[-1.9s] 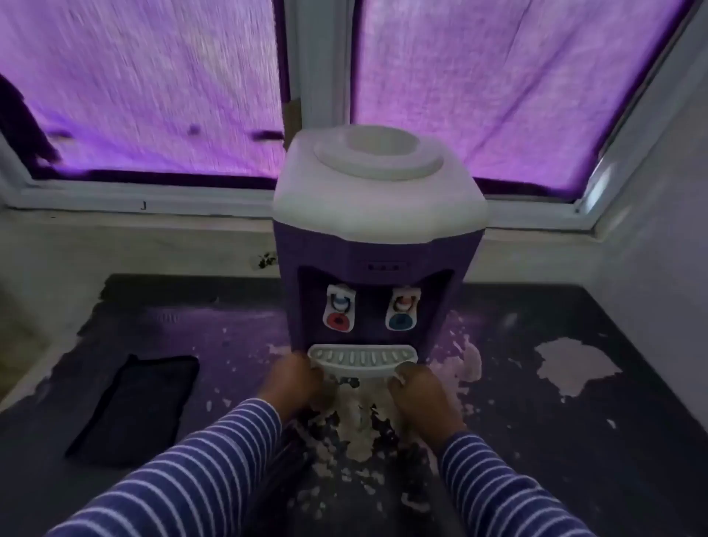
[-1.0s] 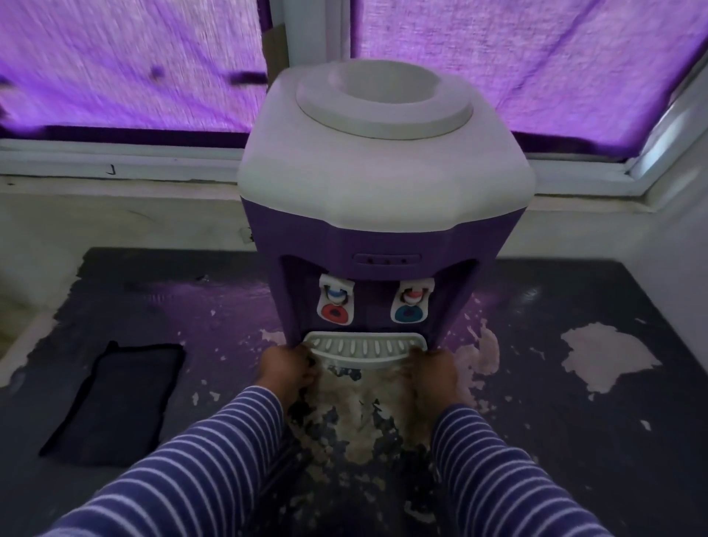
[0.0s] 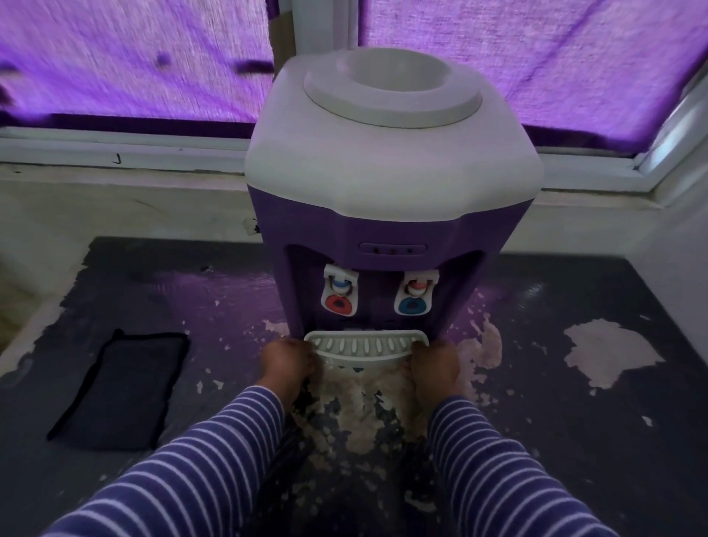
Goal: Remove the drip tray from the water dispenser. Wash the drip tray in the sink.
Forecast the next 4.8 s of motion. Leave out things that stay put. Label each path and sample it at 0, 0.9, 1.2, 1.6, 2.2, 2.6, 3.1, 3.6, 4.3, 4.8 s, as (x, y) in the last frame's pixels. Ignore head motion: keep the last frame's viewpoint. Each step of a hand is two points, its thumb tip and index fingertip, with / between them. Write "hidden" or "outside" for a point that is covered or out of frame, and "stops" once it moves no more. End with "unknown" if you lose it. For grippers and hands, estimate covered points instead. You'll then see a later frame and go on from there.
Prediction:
white slotted drip tray: (366, 347) (367, 350) (366, 350) (360, 354) (308, 372) (215, 411) outside outside outside outside
right hand: (419, 343)/(420, 347) (420, 344)/(415, 346) (421, 342)/(414, 341) (416, 344)/(414, 339) (370, 358)/(370, 348) (296, 387)/(300, 374) (111, 456)/(128, 433) outside outside outside

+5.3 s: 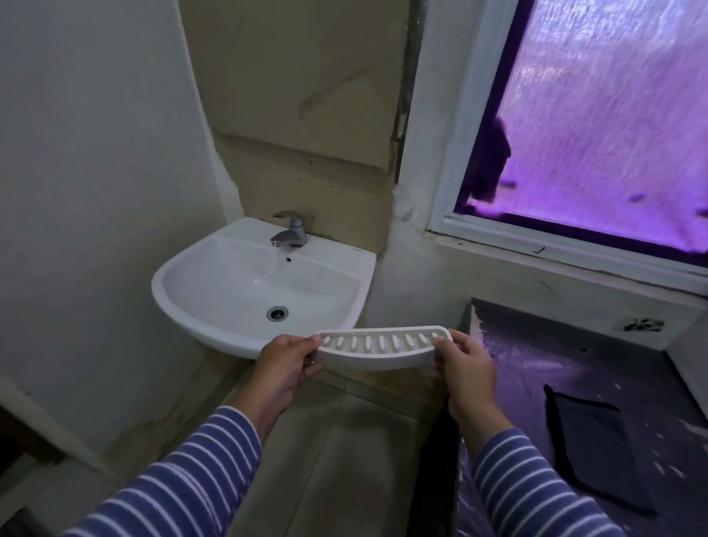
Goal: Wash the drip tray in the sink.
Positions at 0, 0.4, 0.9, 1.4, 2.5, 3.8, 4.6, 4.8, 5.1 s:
white slotted drip tray: (382, 345) (328, 316) (243, 288) (242, 277) (259, 256) (252, 270) (265, 273) stops
left hand: (318, 336)/(311, 343) (271, 303)/(266, 310) (197, 271)/(195, 276) (203, 266)/(205, 270) (230, 269)/(232, 266) (228, 272)/(230, 272) (236, 265)/(240, 264) stops
right hand: (439, 338)/(439, 330) (380, 311)/(382, 305) (291, 288)/(294, 283) (281, 276)/(283, 271) (281, 243)/(290, 235) (271, 265)/(279, 257) (280, 231)/(279, 226) (282, 220)/(281, 216) (281, 211)/(281, 216)

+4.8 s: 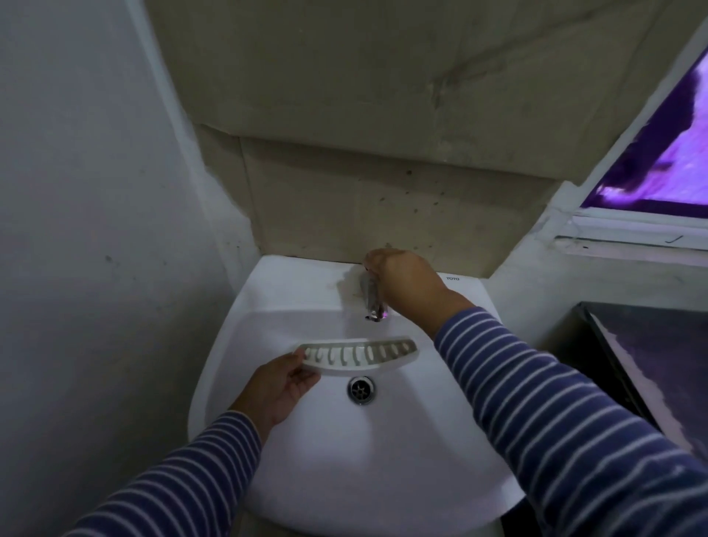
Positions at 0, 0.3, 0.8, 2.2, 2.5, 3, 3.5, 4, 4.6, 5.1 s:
white slotted drip tray: (358, 357) (361, 355) (364, 356) (384, 360) (364, 349) (355, 355) (353, 351) (351, 354) (342, 345) (341, 348)
left hand: (305, 354)/(311, 350) (308, 352)/(315, 349) (318, 348)/(327, 346) (335, 360)/(344, 358) (322, 350)/(329, 350) (316, 349)/(324, 344) (306, 346)/(314, 344) (301, 347)/(310, 345) (294, 342)/(304, 341) (308, 351)/(306, 333)
right hand: (381, 277)/(371, 268) (378, 265)/(374, 270) (380, 348)/(388, 345) (346, 350)/(357, 352) (362, 354)/(367, 356) (367, 340)/(376, 356) (374, 342)/(378, 343) (377, 344)/(380, 344) (381, 333)/(386, 323) (392, 330)/(386, 331)

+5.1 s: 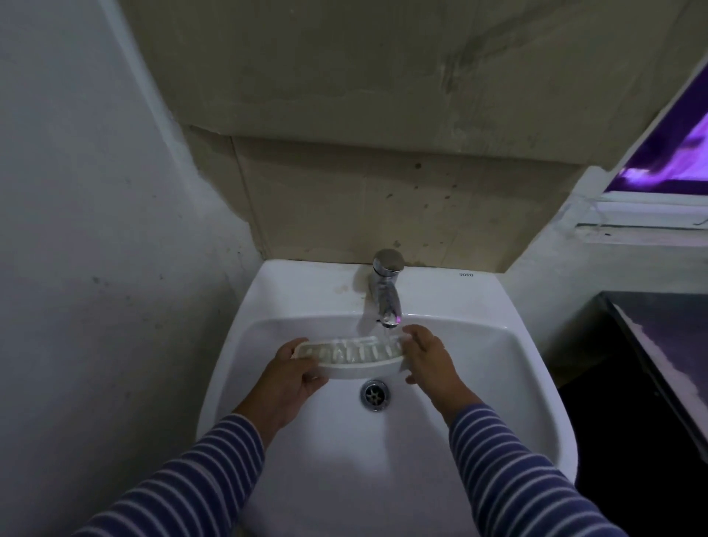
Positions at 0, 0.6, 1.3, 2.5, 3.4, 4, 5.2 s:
white slotted drip tray: (353, 355) (371, 355) (371, 352) (376, 345) (389, 363) (388, 357) (362, 360)
left hand: (318, 361)/(315, 342) (346, 346)/(339, 349) (354, 337)/(343, 342) (363, 339)/(369, 337) (341, 352)/(349, 355) (341, 355)/(352, 355) (318, 352)/(324, 354)
right hand: (406, 335)/(399, 335) (422, 343)/(414, 338) (419, 338)/(412, 333) (423, 335)/(418, 331) (396, 347)/(415, 326) (368, 387)/(372, 353) (384, 347)/(384, 356)

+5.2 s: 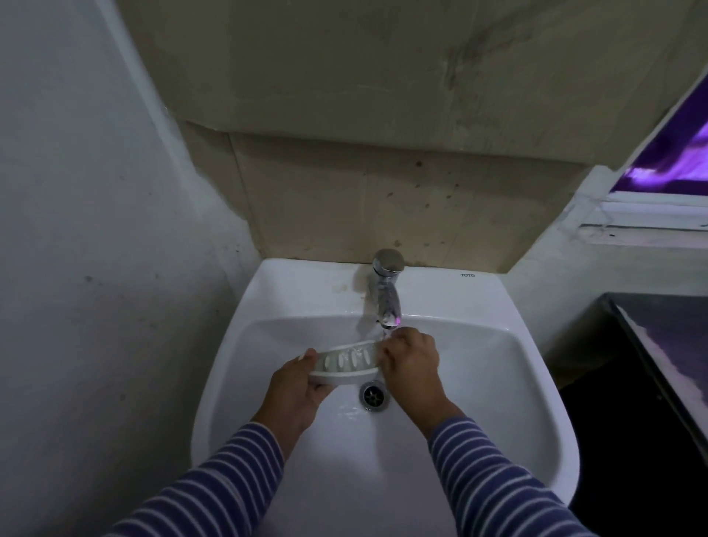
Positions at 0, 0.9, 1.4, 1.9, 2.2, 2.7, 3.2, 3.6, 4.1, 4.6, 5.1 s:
white slotted drip tray: (361, 361) (386, 355) (385, 350) (367, 358) (383, 356) (403, 352) (374, 367) (371, 360) (374, 356) (384, 360) (384, 361)
left hand: (317, 353)/(323, 355) (336, 349)/(350, 365) (340, 348)/(355, 359) (330, 369)/(335, 355) (342, 373)/(344, 367) (359, 374)/(369, 375) (333, 369)/(340, 366) (320, 369)/(328, 373) (321, 385)/(325, 359) (332, 364)/(341, 371) (331, 357)/(335, 359)
right hand: (384, 349)/(384, 358) (422, 334)/(435, 331) (365, 360)/(368, 345) (412, 345)/(417, 347) (421, 349)/(432, 326) (363, 380)/(368, 361) (416, 355)/(431, 337) (424, 335)/(417, 332) (421, 358)/(424, 336) (442, 346)/(434, 346) (435, 358)/(445, 357)

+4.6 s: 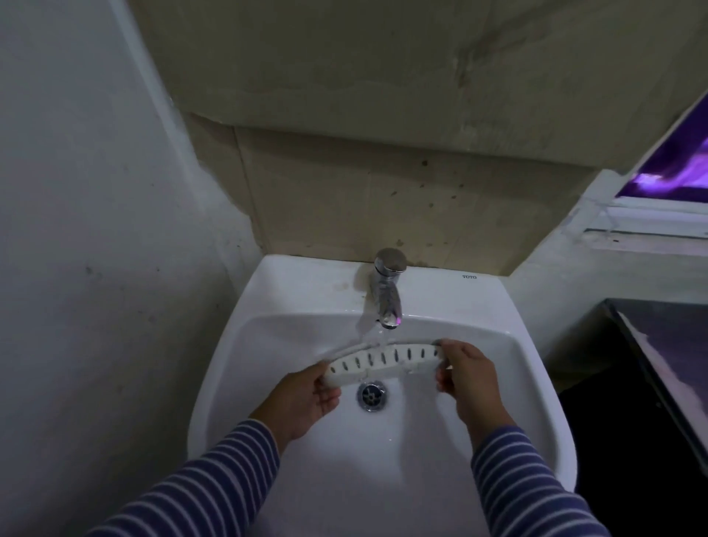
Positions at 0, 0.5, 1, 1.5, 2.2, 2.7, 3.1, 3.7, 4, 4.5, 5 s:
white slotted drip tray: (383, 360) (383, 360) (369, 367) (366, 370) (375, 377) (363, 370) (360, 361) (358, 359) (368, 361) (371, 357) (361, 364)
left hand: (330, 363)/(340, 370) (331, 355)/(334, 357) (329, 369)/(333, 356) (329, 368)/(336, 361) (328, 396)/(336, 375) (318, 380)/(316, 356) (316, 379)/(310, 355) (306, 375)/(305, 350) (288, 361)/(300, 353) (293, 351)/(301, 348) (296, 355)/(304, 351)
right hand: (442, 347)/(434, 347) (435, 359)/(444, 359) (416, 321)/(422, 283) (394, 332)/(384, 285) (416, 379)/(422, 362) (419, 379)/(409, 378) (416, 372)/(413, 377) (411, 379)/(415, 368) (418, 362)/(421, 359) (418, 362)/(426, 355) (404, 372)/(415, 362)

